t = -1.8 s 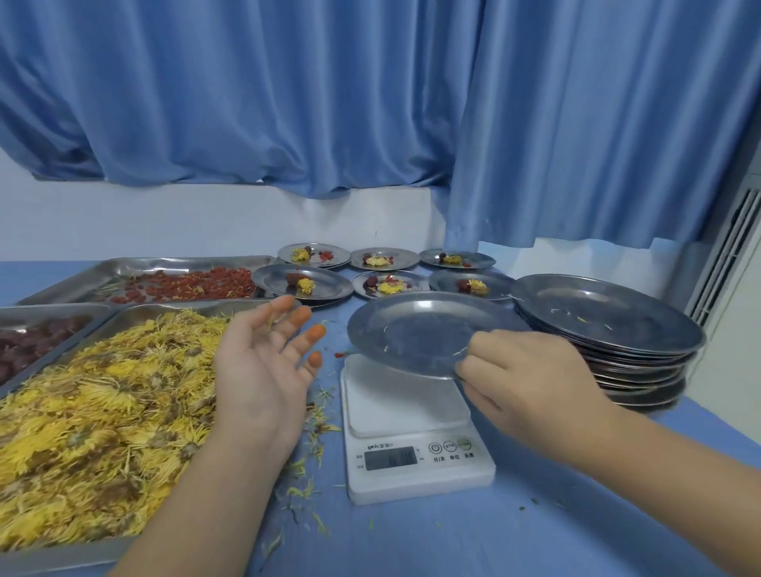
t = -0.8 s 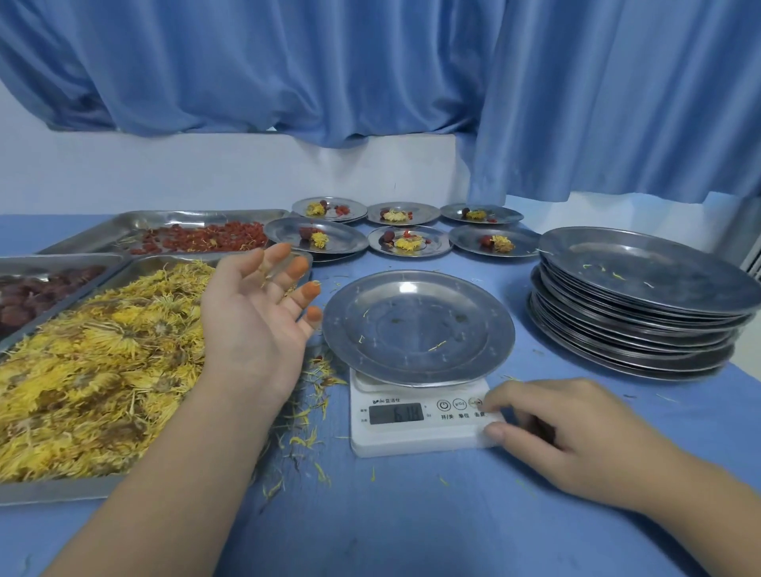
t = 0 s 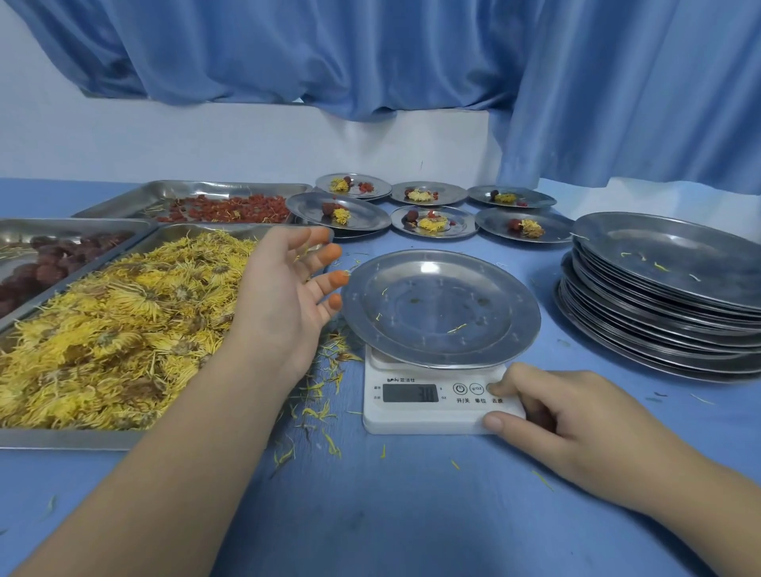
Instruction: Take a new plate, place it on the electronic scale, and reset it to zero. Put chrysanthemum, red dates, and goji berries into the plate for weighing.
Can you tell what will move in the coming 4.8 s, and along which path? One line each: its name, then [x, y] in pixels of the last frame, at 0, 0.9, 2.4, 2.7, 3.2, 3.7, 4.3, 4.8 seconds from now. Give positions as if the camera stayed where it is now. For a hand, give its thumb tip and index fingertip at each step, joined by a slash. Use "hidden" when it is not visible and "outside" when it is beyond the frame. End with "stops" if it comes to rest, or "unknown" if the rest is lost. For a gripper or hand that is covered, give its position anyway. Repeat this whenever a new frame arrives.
yellow dried chrysanthemum flower: hidden hidden [268, 239] [362, 247] [426, 301] stops
left hand: [314, 233]/[331, 236] [357, 244]/[363, 228] [274, 225]/[286, 220] [376, 229]/[384, 222] [424, 254]/[424, 261] [110, 190]/[119, 211] [30, 283]/[62, 262] [35, 294]/[26, 285]
right hand: [494, 427]/[504, 408] [533, 377]/[515, 381] [497, 303]/[477, 294] [519, 278]/[499, 275] [503, 297]/[476, 293] [300, 314]/[287, 316] [282, 327]/[276, 333] [280, 328]/[272, 336]

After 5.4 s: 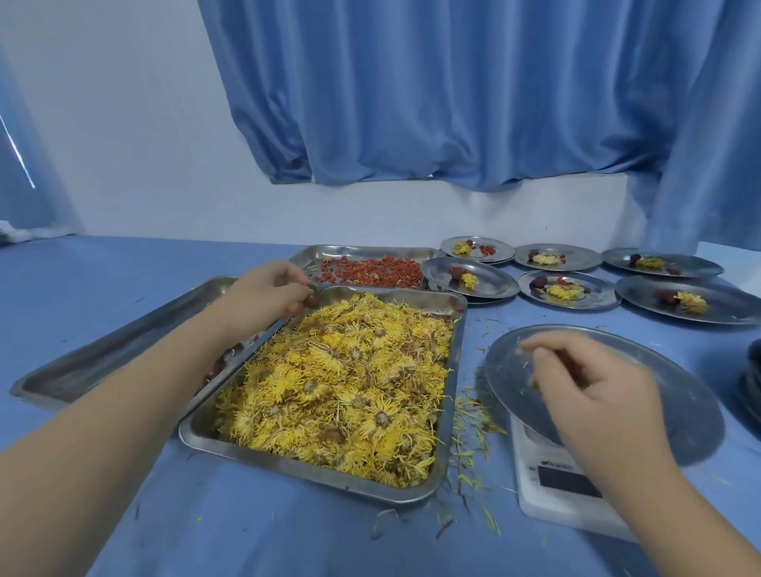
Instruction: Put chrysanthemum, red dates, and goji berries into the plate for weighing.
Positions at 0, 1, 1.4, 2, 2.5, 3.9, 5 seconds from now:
pinch of red goji berries: hidden hidden hidden hidden hidden [448, 258] [551, 356]
left hand: [306, 287]/[310, 289] [533, 340]/[519, 344] [411, 256]/[409, 271] [401, 278]/[406, 285] [395, 283]/[400, 291] [448, 264]/[451, 257] [566, 340]/[576, 332]
right hand: [537, 349]/[515, 355] [638, 328]/[624, 315] [547, 264]/[535, 270] [576, 265]/[568, 269] [580, 263]/[572, 265] [603, 238]/[595, 247] [716, 367]/[686, 371]

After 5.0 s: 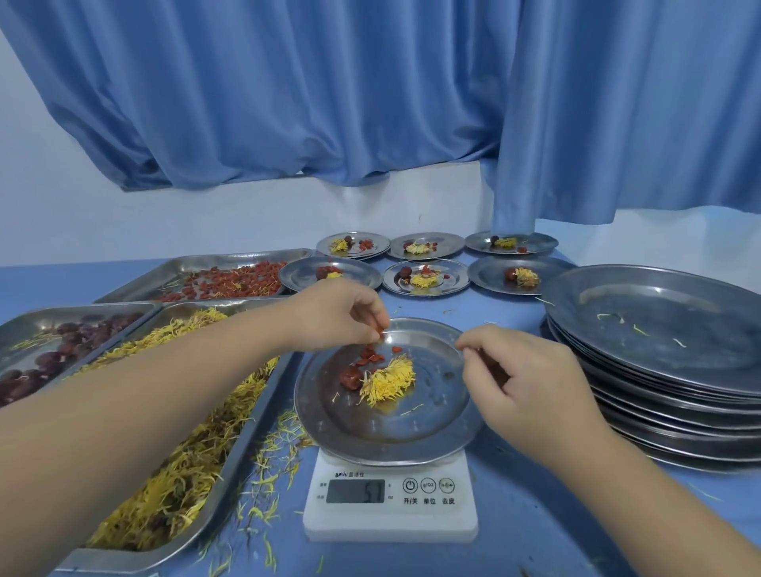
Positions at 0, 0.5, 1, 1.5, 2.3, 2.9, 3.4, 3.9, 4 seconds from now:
left hand: [380, 335]/[389, 325] [371, 334]/[372, 323] [254, 255]/[256, 248] [254, 272]/[264, 271] [256, 275]/[256, 266] [246, 242]/[244, 252] [246, 243]/[255, 257] [327, 295]/[338, 298] [334, 305]/[345, 309]
right hand: [472, 349]/[458, 355] [456, 342]/[441, 346] [387, 279]/[376, 291] [403, 299]/[388, 301] [410, 303]/[394, 304] [406, 301]/[398, 315] [405, 296]/[395, 312] [436, 326]/[423, 334] [471, 340]/[458, 348]

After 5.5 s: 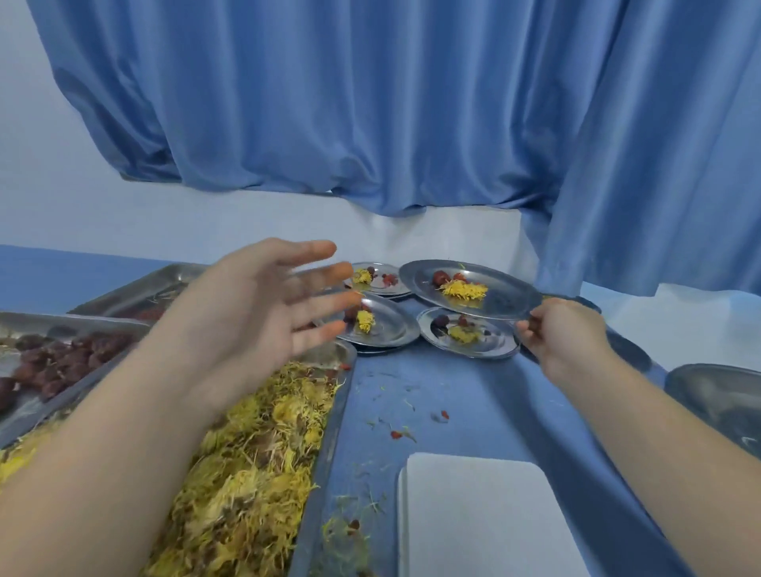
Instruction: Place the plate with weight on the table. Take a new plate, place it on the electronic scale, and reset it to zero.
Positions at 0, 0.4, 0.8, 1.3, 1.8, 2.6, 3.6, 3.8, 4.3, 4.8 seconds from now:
round steel plate: [471, 289] [474, 282] [462, 283] [450, 283] [436, 284] [460, 291] stops
round steel plate: [723, 404] [723, 404] [723, 404] [723, 404] [723, 404] [723, 404] outside outside [546, 443] [490, 487]
yellow dried chrysanthemum flower: [465, 290] [471, 283] [459, 283] [448, 283] [438, 285] [456, 293] stops
dried red date: [440, 280] [456, 275] [446, 276] [436, 278] [427, 277] [444, 284] stops
left hand: [315, 254]/[340, 253] [312, 269]/[357, 270] [304, 272]/[342, 258] [271, 265]/[322, 247] [303, 264]/[349, 249] [491, 429]/[538, 432] [371, 492]/[420, 481] [364, 483]/[411, 477] [296, 470]/[339, 456] [295, 467]/[334, 454]
right hand: [535, 319]/[538, 308] [509, 288]/[514, 288] unknown

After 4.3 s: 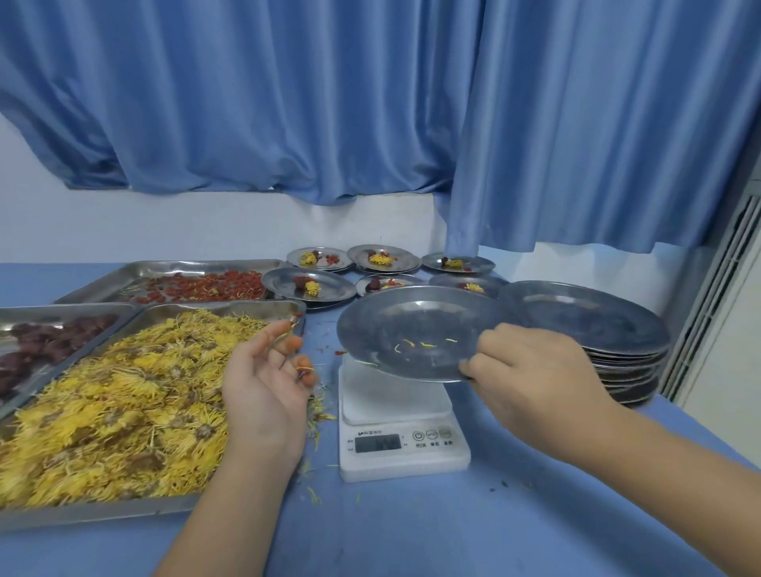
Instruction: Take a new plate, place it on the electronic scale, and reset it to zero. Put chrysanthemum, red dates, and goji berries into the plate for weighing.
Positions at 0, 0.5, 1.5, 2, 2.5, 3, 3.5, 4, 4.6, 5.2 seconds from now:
round steel plate: [426, 332] [395, 365] stops
yellow dried chrysanthemum flower: hidden hidden hidden hidden hidden [136, 375] [140, 354] [146, 351] [336, 338] [392, 371]
left hand: [269, 333]/[291, 323] [268, 333]/[289, 325] [279, 335]/[295, 331] [299, 335]/[310, 330] [295, 336]/[305, 331] [137, 391]/[155, 365] [168, 335]/[162, 344] [188, 307]/[176, 329] [350, 331]/[351, 323] [343, 326]/[355, 323]
right hand: [490, 360]/[488, 373] [434, 422]/[434, 425] [442, 465]/[448, 444] [488, 432]/[480, 420] [474, 416]/[463, 417] [439, 389]/[426, 393] [442, 381]/[429, 385] [442, 386]/[430, 388] [450, 375]/[438, 378] [436, 386]/[422, 390]

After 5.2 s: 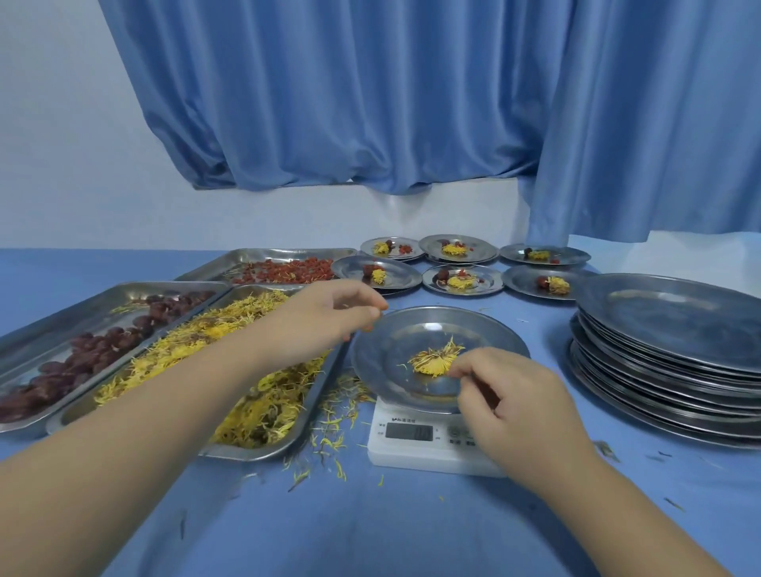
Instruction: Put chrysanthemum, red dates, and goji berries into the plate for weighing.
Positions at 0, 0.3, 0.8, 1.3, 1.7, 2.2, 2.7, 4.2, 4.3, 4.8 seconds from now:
dried red date: hidden hidden hidden [112, 359] [219, 344] [377, 320] [401, 352] stops
left hand: [380, 308]/[393, 306] [250, 302]/[263, 302] [83, 360]/[132, 353] [109, 368]/[125, 363] [190, 309]/[194, 314] [388, 326]/[400, 318] [377, 296]/[376, 296] [312, 276]/[311, 271] [308, 275]/[311, 271] [303, 267]/[306, 264]
right hand: [471, 379]/[454, 381] [324, 383]/[308, 386] [295, 379]/[289, 386] [306, 383]/[294, 387] [360, 330]/[332, 330] [453, 309]/[442, 293] [445, 234]/[430, 225] [463, 245]/[452, 243] stops

